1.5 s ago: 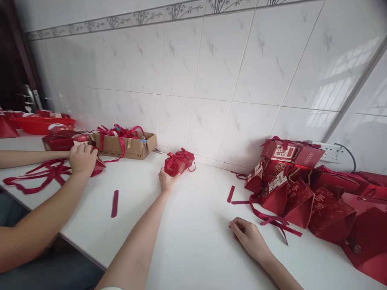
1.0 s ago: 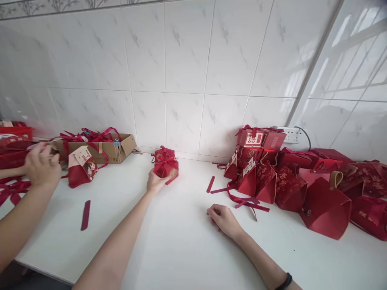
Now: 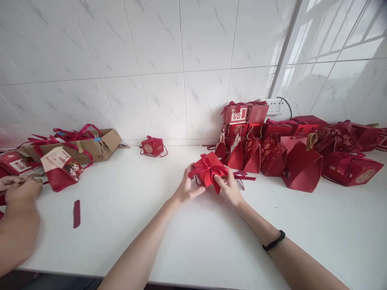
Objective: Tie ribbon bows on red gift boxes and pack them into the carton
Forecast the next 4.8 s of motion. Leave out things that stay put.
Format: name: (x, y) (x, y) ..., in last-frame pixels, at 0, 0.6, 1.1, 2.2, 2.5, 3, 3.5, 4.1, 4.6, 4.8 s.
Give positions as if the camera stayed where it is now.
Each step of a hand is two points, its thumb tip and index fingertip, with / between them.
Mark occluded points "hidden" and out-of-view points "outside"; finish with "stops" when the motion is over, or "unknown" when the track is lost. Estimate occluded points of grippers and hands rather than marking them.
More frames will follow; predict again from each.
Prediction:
red hexagonal gift box with ribbon bow: (209, 172) (210, 175) (210, 176) (200, 180) (203, 182) (204, 184) (200, 180) (203, 185) stops
left hand: (204, 187)/(197, 164) (209, 192)/(200, 176) (204, 185)/(202, 185) (187, 165)/(190, 170) (190, 169)/(189, 172) (204, 177)/(195, 165) (200, 177)/(190, 159) (205, 178)/(197, 167) stops

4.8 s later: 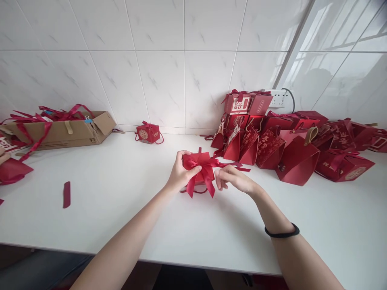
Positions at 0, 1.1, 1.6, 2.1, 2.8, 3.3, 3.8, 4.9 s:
left hand: (201, 167)/(191, 156) (191, 158)/(189, 164) (192, 160)/(192, 160) (197, 161)/(194, 166) (202, 167)/(194, 153) (200, 164)/(193, 155) (195, 159)/(192, 162) (191, 168)/(196, 171)
right hand: (212, 173)/(220, 191) (213, 170)/(223, 173) (216, 163)/(224, 166) (208, 168)/(202, 170) (220, 155)/(226, 165) unknown

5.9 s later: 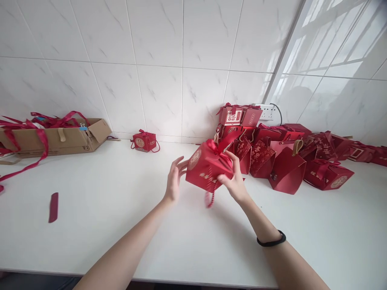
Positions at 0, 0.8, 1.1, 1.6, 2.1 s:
red hexagonal gift box with ribbon bow: (209, 167) (200, 176) (201, 174) (206, 168) (205, 170)
left hand: (177, 166)/(186, 158) (200, 179)/(191, 155) (198, 174)/(189, 156) (201, 182)/(205, 184) (184, 166)/(184, 167)
right hand: (219, 174)/(220, 153) (205, 191)/(210, 161) (204, 188)/(213, 160) (206, 181)/(217, 160) (205, 184)/(218, 159)

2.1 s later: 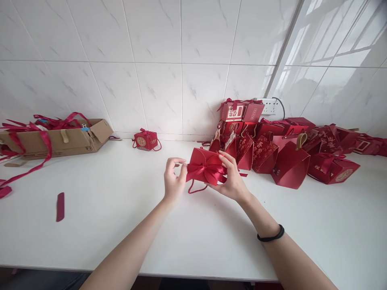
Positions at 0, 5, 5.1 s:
left hand: (185, 164)/(185, 164) (70, 165)/(74, 166) (63, 170)/(69, 168)
right hand: (207, 181)/(219, 156) (156, 188)/(155, 192) (132, 175)/(126, 171)

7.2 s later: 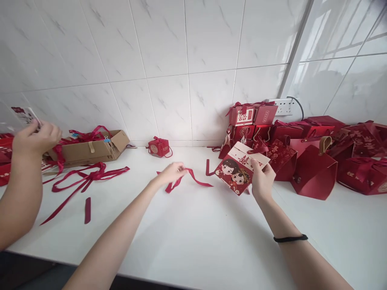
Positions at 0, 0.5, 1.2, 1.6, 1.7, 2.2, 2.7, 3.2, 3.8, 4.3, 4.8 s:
red and cream gift box with cartoon couple: (239, 168) (225, 176) (204, 198) (210, 201) (209, 202) (211, 204) (211, 204) (211, 204) (212, 203) (211, 203) (209, 192)
loose long red ribbon: (184, 172) (187, 156) stops
left hand: (190, 172)/(185, 175) (195, 156)/(191, 155) (210, 170)/(206, 175) (210, 170)/(204, 177) (210, 170)/(205, 178) (210, 170)/(205, 179) (209, 170)/(205, 178) (212, 181)/(211, 179) (206, 182)/(208, 182) (206, 182)/(204, 185) (203, 170)/(203, 173)
right hand: (252, 159)/(251, 161) (233, 163)/(232, 164) (208, 182)/(211, 185) (215, 184)/(215, 173) (217, 184)/(213, 178) (217, 183)/(213, 183) (215, 180)/(213, 178) (215, 178)/(215, 181) (216, 179)/(214, 182) (217, 178)/(215, 181) (214, 191)/(211, 177)

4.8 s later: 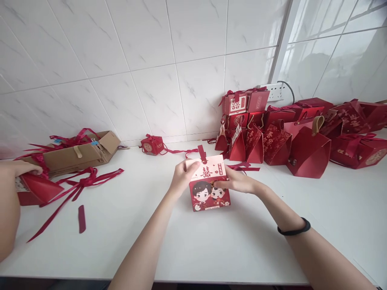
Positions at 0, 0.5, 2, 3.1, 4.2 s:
red and cream gift box with cartoon couple: (209, 184) (209, 178) (204, 172) (209, 185) (233, 200)
left hand: (200, 163)/(200, 167) (192, 156)/(200, 171) (190, 161)/(196, 164) (197, 157)/(195, 156) (199, 167)/(204, 172)
right hand: (213, 183)/(209, 170) (213, 168)/(211, 175) (224, 154)/(214, 153) (218, 162)/(213, 165) (224, 157)/(213, 162)

